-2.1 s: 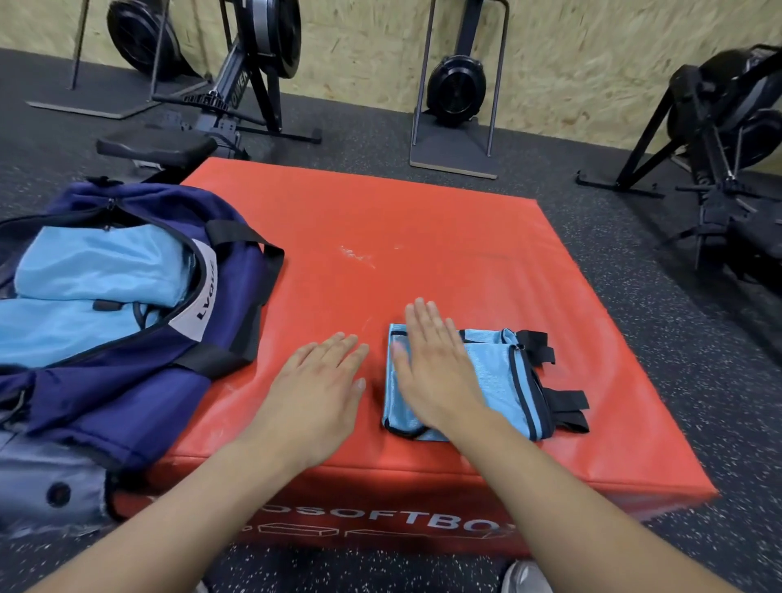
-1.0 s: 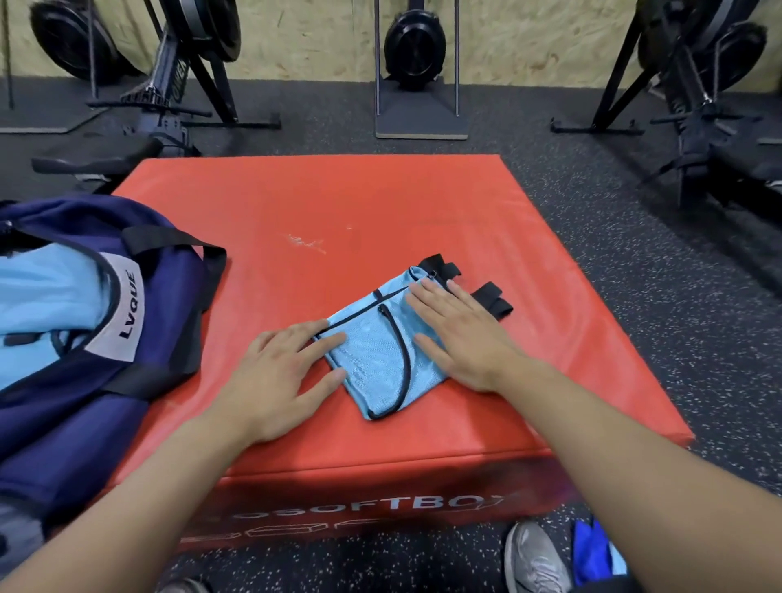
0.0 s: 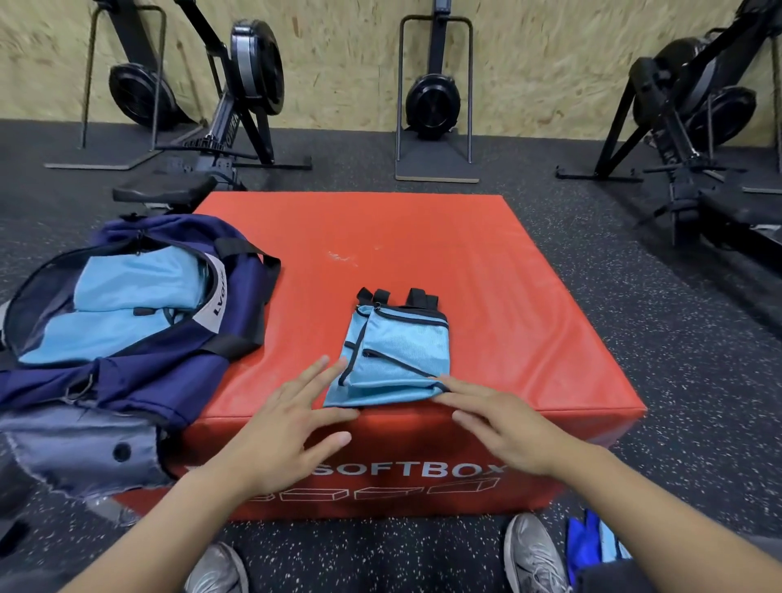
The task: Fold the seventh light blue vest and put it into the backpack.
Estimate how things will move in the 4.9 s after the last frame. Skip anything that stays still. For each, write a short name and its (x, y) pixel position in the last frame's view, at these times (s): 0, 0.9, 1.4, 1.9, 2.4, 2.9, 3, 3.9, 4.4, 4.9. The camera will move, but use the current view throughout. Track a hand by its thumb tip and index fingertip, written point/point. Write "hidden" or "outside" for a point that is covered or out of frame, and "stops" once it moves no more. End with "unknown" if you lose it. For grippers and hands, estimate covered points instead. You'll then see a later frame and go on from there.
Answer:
light blue vest with black trim: (393, 353) (405, 323) (406, 325) (404, 314) (275, 310) (31, 292) (39, 291) (54, 279) (103, 287) (101, 284)
left hand: (350, 434)/(361, 413) (367, 347)/(374, 317) (378, 341)/(383, 333) (377, 338)/(391, 312) (262, 332)/(278, 290) (5, 318)/(30, 279) (10, 320)/(37, 282) (74, 299)/(80, 296) (111, 322)/(128, 285) (106, 305)/(125, 278)
right hand: (454, 413)/(430, 396) (446, 329)/(439, 308) (440, 332)/(429, 322) (443, 330)/(430, 303) (349, 339)/(342, 300) (131, 317)/(118, 278) (132, 312)/(115, 274) (114, 298)/(118, 275) (123, 318)/(153, 273) (111, 298)/(152, 273)

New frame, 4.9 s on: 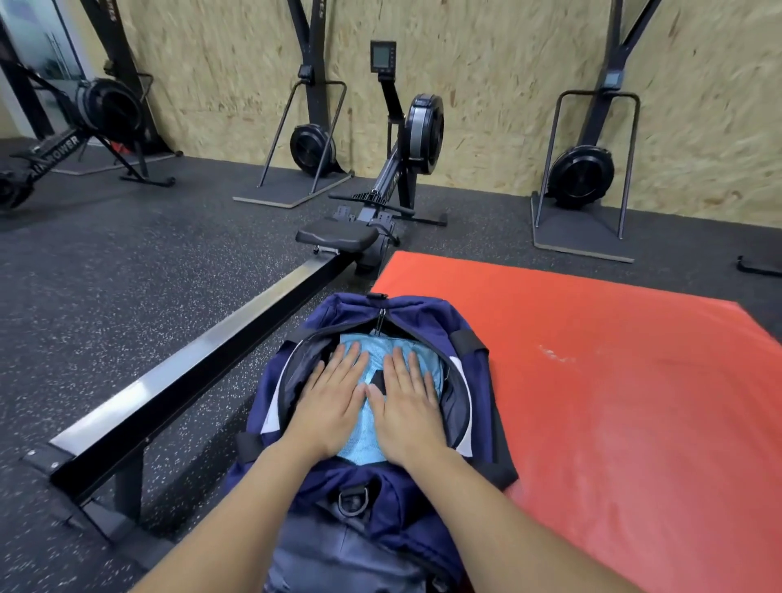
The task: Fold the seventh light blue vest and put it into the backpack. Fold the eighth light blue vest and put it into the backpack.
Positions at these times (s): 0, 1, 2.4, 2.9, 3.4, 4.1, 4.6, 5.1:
left hand: (361, 384)/(365, 349) outside outside outside outside unknown
right hand: (374, 381)/(391, 349) outside outside outside unknown

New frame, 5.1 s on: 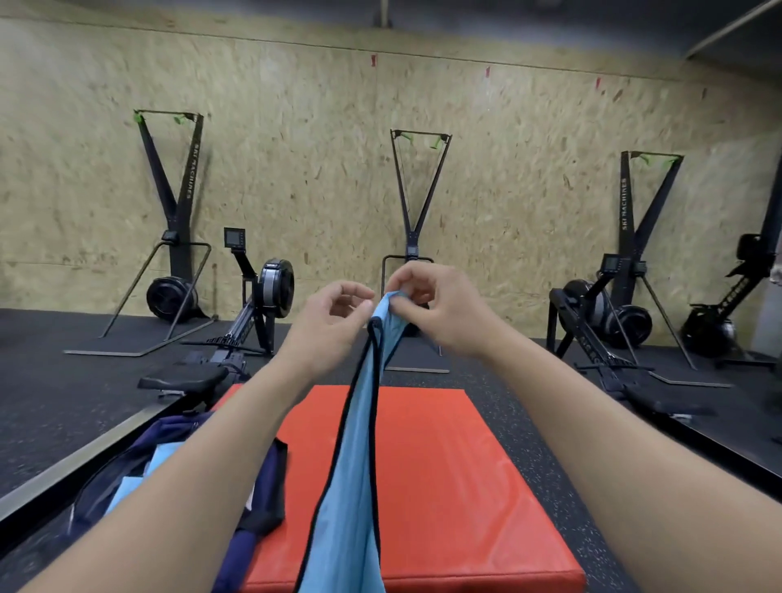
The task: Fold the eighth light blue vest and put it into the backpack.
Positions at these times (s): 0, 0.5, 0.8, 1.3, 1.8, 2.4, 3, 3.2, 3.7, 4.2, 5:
light blue vest with black trim: (348, 489) (386, 448) (393, 462) (425, 454) (432, 467) (447, 488) (431, 483) (442, 484) (413, 457) (422, 489) (389, 495)
left hand: (373, 303)/(376, 300) (373, 276)/(382, 285) (406, 299)/(403, 287) (356, 403)/(370, 393) (346, 411)/(325, 386) (302, 321)/(296, 348) (310, 322)/(314, 327) (303, 291)/(310, 296) (258, 201)/(280, 228) (254, 242)/(284, 255) (309, 395)/(332, 399)
right hand: (391, 302)/(391, 299) (412, 285)/(410, 292) (423, 282)/(404, 275) (516, 259)/(499, 247) (558, 272)/(540, 262) (562, 275)/(543, 266) (557, 274)/(540, 268) (549, 273)/(539, 266) (581, 238)/(557, 231) (568, 267)/(551, 262) (459, 401)/(444, 401)

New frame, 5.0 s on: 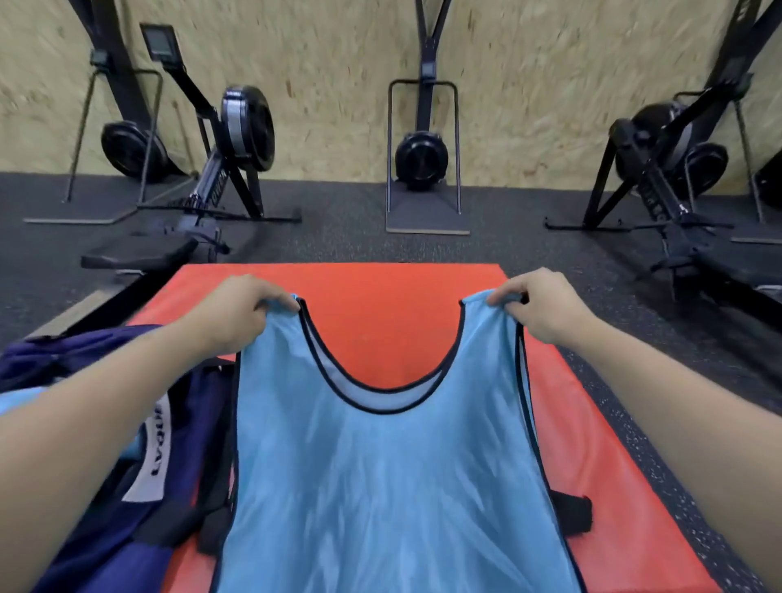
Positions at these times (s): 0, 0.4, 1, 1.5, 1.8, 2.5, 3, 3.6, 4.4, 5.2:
light blue vest with black trim: (391, 501) (396, 435) (392, 416) stops
left hand: (248, 306)/(292, 307) (303, 286)/(317, 274) (319, 320)/(316, 305) (333, 345)/(329, 323) (342, 341)/(332, 320) (338, 345)/(328, 324) (333, 345)/(331, 324) (332, 346)/(331, 325) (440, 380)/(422, 360) (332, 399)/(318, 367)
right hand: (516, 306)/(488, 307) (466, 277)/(455, 267) (453, 319)/(455, 315) (397, 340)/(405, 319) (454, 336)/(462, 318) (455, 336)/(463, 318) (393, 358)/(399, 335) (393, 374)/(400, 345) (468, 362)/(475, 340) (468, 366)/(474, 343)

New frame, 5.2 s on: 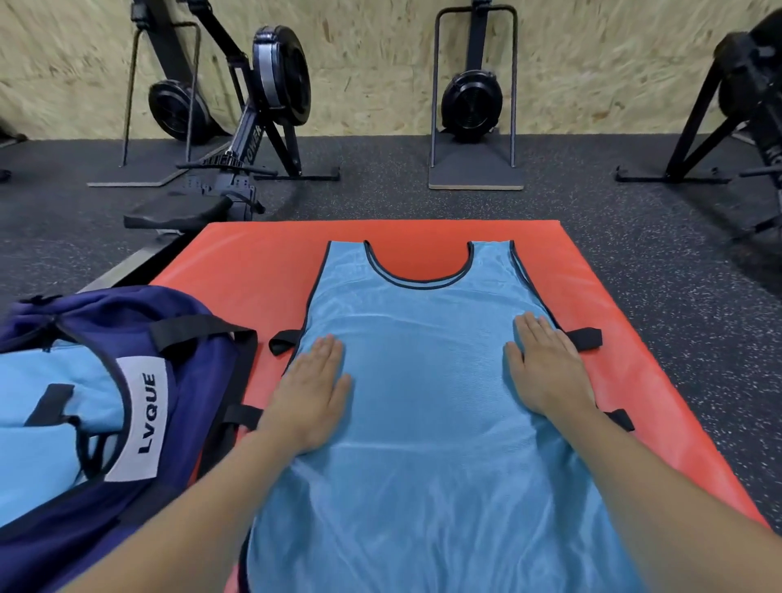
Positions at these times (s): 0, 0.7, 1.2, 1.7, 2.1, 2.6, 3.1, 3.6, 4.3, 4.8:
light blue vest with black trim: (428, 403) (428, 403) (428, 403) (428, 403) (428, 403) (429, 384) (434, 399) (435, 404) stops
left hand: (347, 376)/(336, 337) (337, 379)/(333, 339) (370, 495)/(367, 448) outside/(311, 518) outside/(270, 572) (272, 547)/(271, 553) (287, 501)/(293, 459) (293, 518)/(292, 494) (259, 450)/(258, 450) (236, 474)/(279, 454)
right hand: (513, 342)/(522, 315) (457, 412)/(465, 368) (404, 485)/(417, 427) outside/(590, 515) outside (649, 584)/outside (610, 554)/(607, 496) (609, 522)/(621, 521) (634, 473)/(648, 468) (674, 509)/(647, 471)

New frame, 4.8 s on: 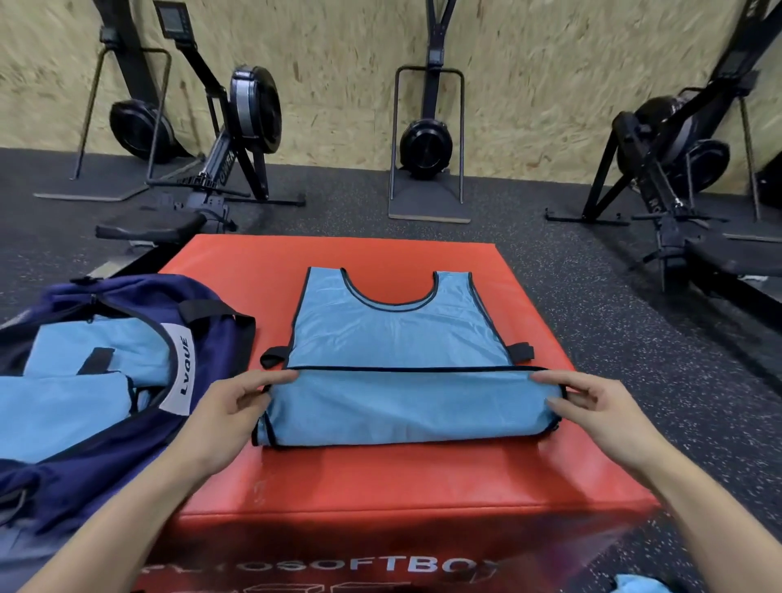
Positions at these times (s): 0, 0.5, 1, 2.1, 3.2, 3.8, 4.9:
light blue vest with black trim: (401, 373) (420, 387) (416, 445) (402, 400) (399, 392) (399, 392) (437, 408)
left hand: (264, 400)/(298, 381) (165, 416)/(236, 360) (215, 414)/(252, 385) (288, 338)/(314, 322) (366, 375)/(359, 349) (351, 415)/(342, 394) (327, 411)/(323, 390)
right hand: (548, 404)/(532, 381) (649, 427)/(622, 374) (640, 457)/(604, 412) (512, 351)/(488, 332) (388, 387)/(388, 356) (387, 419)/(392, 383) (548, 395)/(549, 408)

